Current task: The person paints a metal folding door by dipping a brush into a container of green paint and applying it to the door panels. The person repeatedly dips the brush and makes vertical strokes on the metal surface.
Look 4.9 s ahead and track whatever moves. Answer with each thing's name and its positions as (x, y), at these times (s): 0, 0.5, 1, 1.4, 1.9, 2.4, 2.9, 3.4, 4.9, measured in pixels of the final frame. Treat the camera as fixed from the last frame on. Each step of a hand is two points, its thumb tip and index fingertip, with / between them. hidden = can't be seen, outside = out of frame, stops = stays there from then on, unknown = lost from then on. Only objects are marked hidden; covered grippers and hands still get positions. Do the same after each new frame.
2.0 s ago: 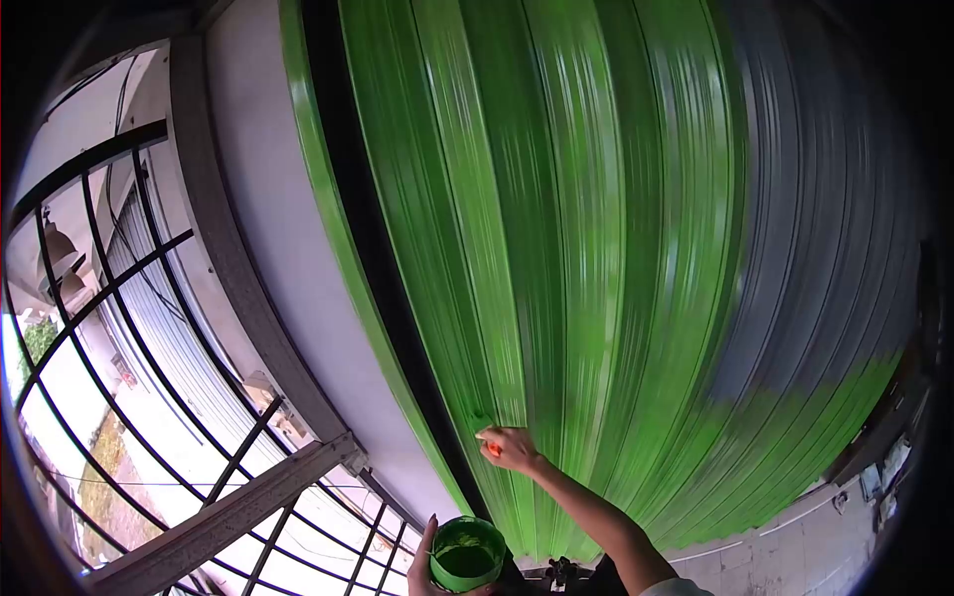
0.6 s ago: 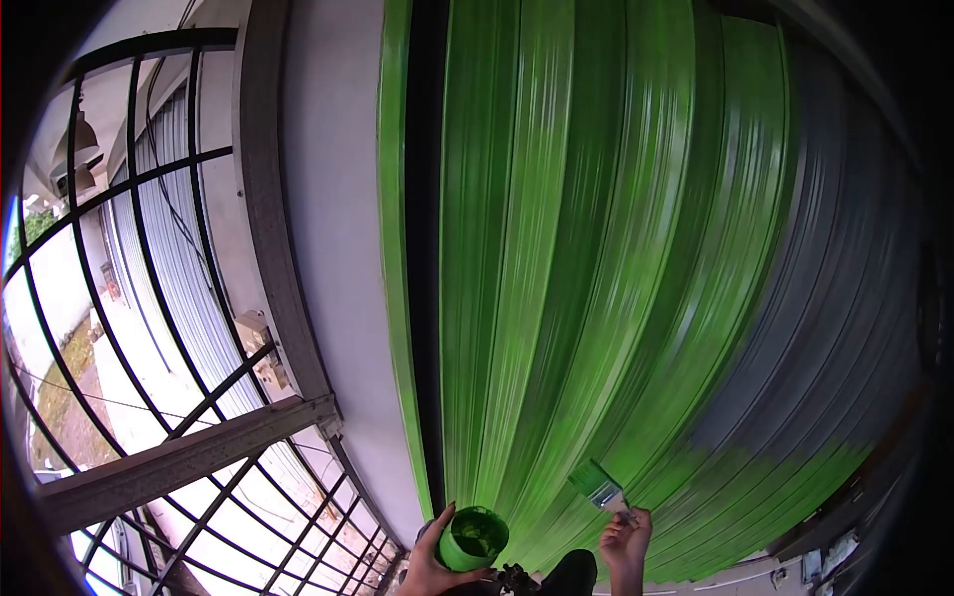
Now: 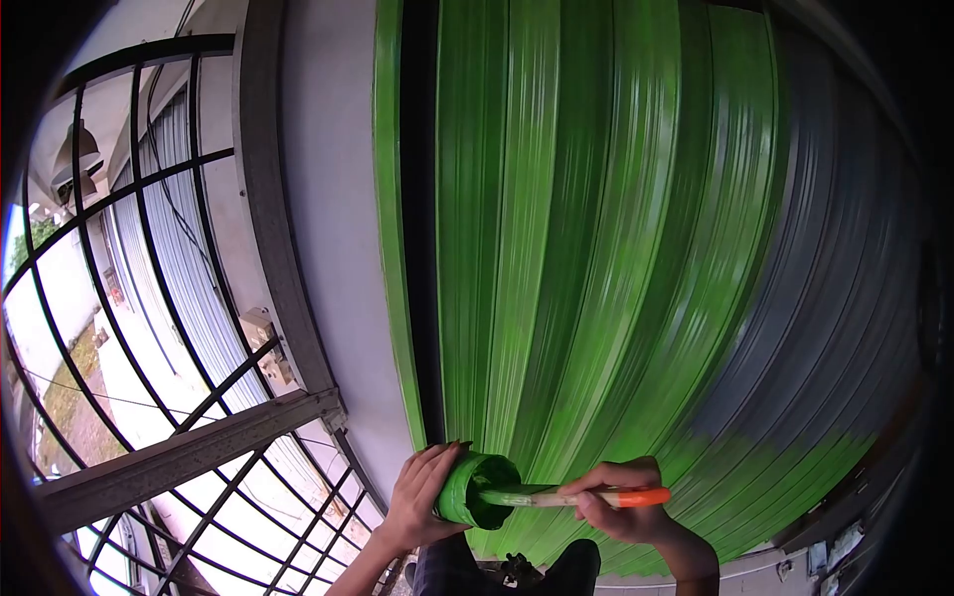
green paint container: (477, 490) (480, 482) (478, 482) (474, 472) (483, 464) (486, 408) (471, 325) (488, 364) (497, 376)
paintbrush with orange-tipped handle: (558, 496) (520, 494) (512, 497) (532, 450) (548, 434) (540, 327) outside outside outside
left hand: (476, 519)/(452, 447) (472, 510)/(472, 433) (474, 506)/(477, 432) (479, 506)/(457, 423) (494, 504)/(463, 420) (509, 449)/(462, 366) (487, 362)/(448, 293) (495, 404)/(473, 331) (501, 413)/(487, 351)
right hand: (575, 501)/(565, 491) (523, 505)/(529, 495) (513, 506)/(522, 499) (534, 428)/(533, 444) (573, 377)/(550, 416) (551, 301)/(546, 309) outside outside outside

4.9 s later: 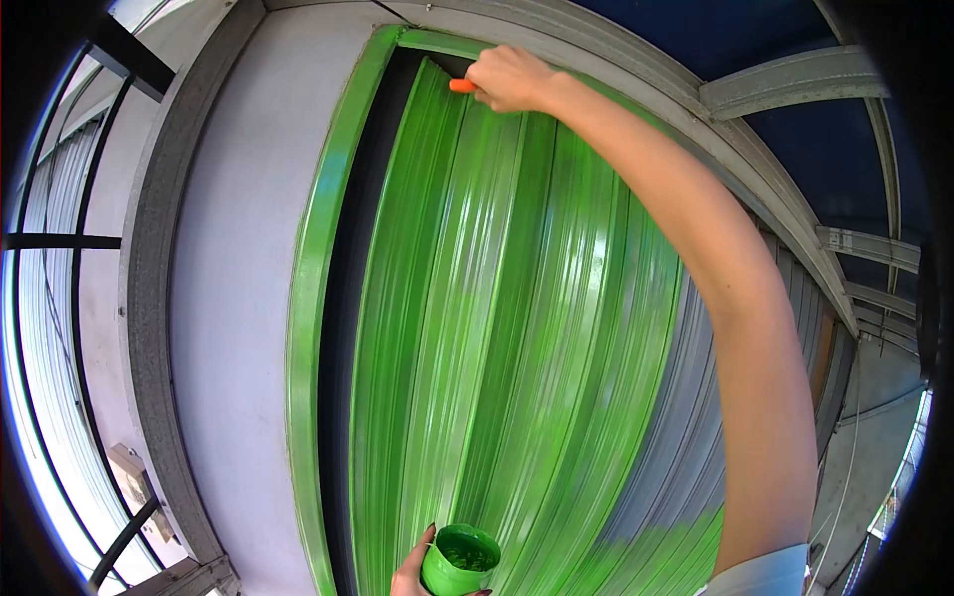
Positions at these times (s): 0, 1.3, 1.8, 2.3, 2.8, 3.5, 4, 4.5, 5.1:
green paint container: (461, 560) (466, 564) (472, 565) (468, 567) (474, 569) (492, 570) (496, 580) (497, 576) (490, 570)
paintbrush with orange-tipped handle: (483, 89) (482, 87) (452, 190) (471, 234) (502, 162) (521, 146) (523, 116) (512, 144) (532, 116)
left hand: (481, 593)/(438, 537) outside/(437, 536) outside/(448, 536) outside/(439, 535) outside/(447, 546) outside/(468, 539) outside/(466, 554) outside/(474, 554) outside/(464, 545)
right hand: (486, 95)/(492, 90) (476, 95)/(490, 91) (463, 189)/(468, 184) (482, 220)/(489, 223) (502, 164)/(487, 165) (517, 147)/(494, 145) (514, 119)/(539, 120) (515, 154)/(513, 149) (539, 119)/(527, 116)

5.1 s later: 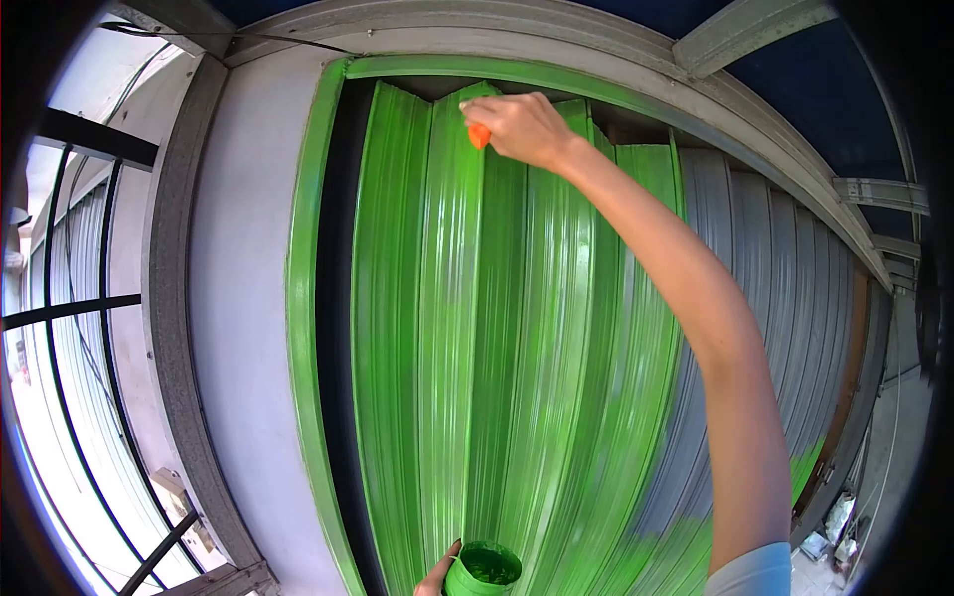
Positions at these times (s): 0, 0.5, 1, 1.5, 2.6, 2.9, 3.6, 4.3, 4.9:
green paint container: (483, 571) (494, 592) outside outside outside outside outside outside (448, 591)
paintbrush with orange-tipped handle: (477, 119) (462, 179) (453, 300) (412, 415) (491, 578) outside outside outside (446, 165)
left hand: outside/(460, 545) outside/(468, 561) outside/(470, 591) outside/(461, 594) outside outside outside outside outside/(414, 562)
right hand: (486, 120)/(472, 120) (470, 183)/(468, 188) (436, 310)/(455, 320) (416, 411)/(420, 410) (500, 581)/(486, 558) outside outside outside/(554, 594) (443, 179)/(455, 175)

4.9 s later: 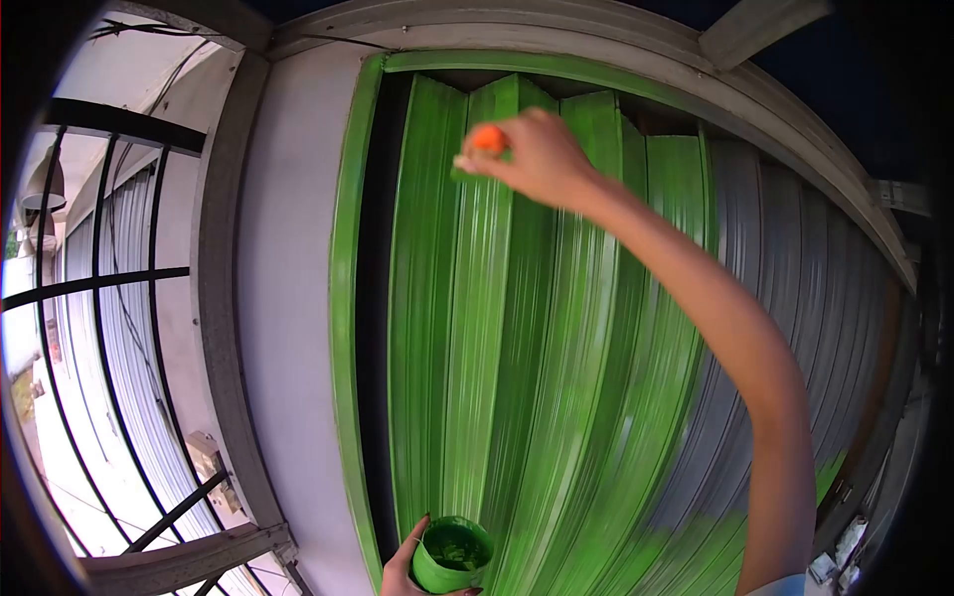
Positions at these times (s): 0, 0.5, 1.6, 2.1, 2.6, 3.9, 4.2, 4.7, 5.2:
green paint container: (453, 554) (452, 519) (445, 516) (450, 521) (451, 528) (449, 546) stops
paintbrush with orange-tipped handle: (475, 153) (434, 90) (424, 92) (432, 127) (429, 165) (456, 252) (434, 140) (434, 200) (432, 140)
left hand: (471, 592)/(426, 523) (462, 566)/(430, 497) (450, 561)/(424, 499) (458, 566)/(430, 505) (459, 571)/(431, 507) (461, 588)/(431, 524) stops
right hand: (472, 166)/(484, 163) (432, 98)/(437, 90) (433, 100)/(434, 95) (424, 126)/(433, 110) (430, 171)/(436, 162) (444, 259)/(456, 258) (429, 146)/(439, 138) (437, 199)/(436, 201) (429, 135)/(433, 133)

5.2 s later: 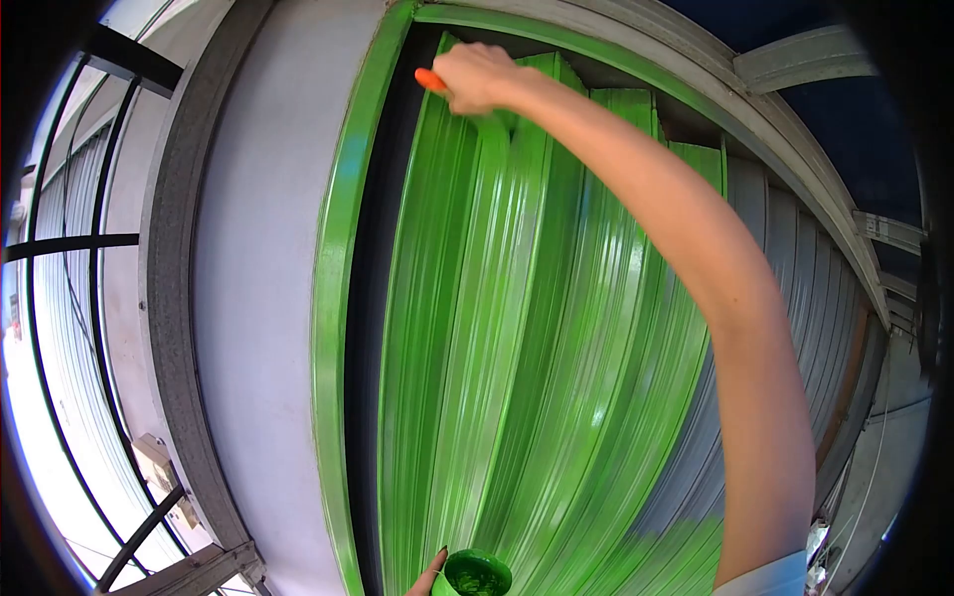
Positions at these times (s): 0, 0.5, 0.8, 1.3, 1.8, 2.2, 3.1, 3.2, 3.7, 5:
green paint container: (473, 575) (480, 577) (484, 573) (480, 573) (485, 585) (485, 589) outside outside outside outside
paintbrush with orange-tipped handle: (467, 103) (454, 242) (485, 68) (490, 83) (457, 211) (477, 154) (456, 409) (445, 358) (474, 156) (454, 318)
left hand: outside/(444, 552) outside/(449, 555) outside/(454, 551) outside/(453, 552) outside/(455, 560) outside/(457, 564) outside/(461, 595) stops
right hand: (463, 97)/(470, 94) (458, 236)/(464, 236) (480, 70)/(487, 68) (489, 86)/(488, 82) (469, 217)/(462, 215) (479, 147)/(483, 146) (455, 416)/(451, 411) (454, 369)/(448, 360) (471, 175)/(471, 136) (448, 316)/(467, 323)

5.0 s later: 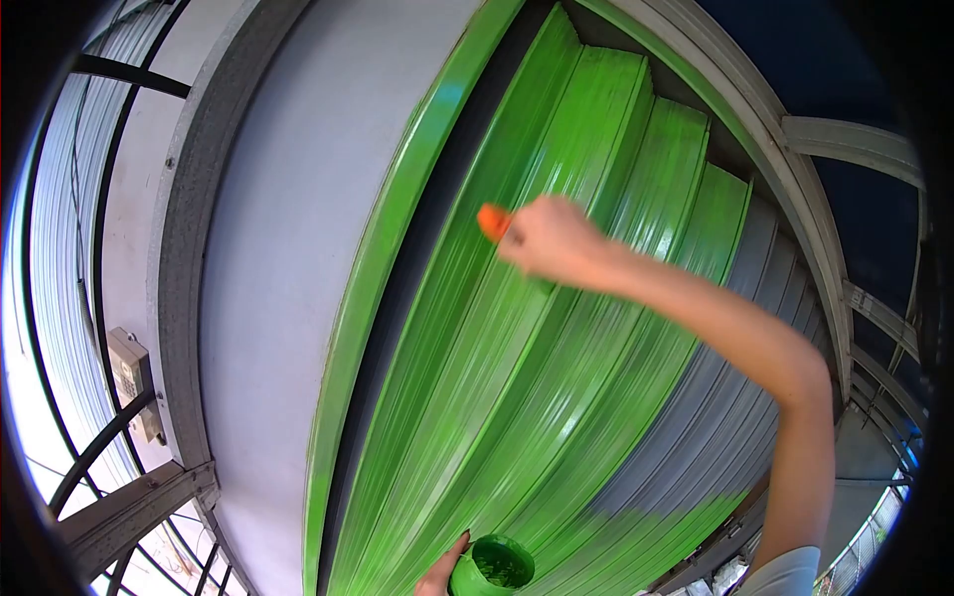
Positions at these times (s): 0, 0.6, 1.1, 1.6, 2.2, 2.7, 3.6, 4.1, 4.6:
green paint container: (492, 568) (514, 570) (528, 586) outside outside outside (519, 578) (534, 589) (550, 586)
paintbrush with orange-tipped handle: (519, 249) (544, 246) (557, 176) (476, 397) (530, 360) (492, 416) (648, 523) (620, 572) (612, 573)
left hand: outside/(465, 534) outside/(487, 538) outside/(505, 551) outside/(515, 566) outside/(527, 573) outside/(499, 592) outside/(493, 545) outside/(517, 556) outside/(541, 555)
right hand: (514, 245)/(529, 257) (538, 246)/(557, 244) (551, 171)/(567, 181) (460, 411)/(487, 403) (487, 435)/(526, 384) (487, 409)/(498, 411) (671, 519)/(662, 508) (622, 570)/(622, 565) (601, 580)/(609, 571)

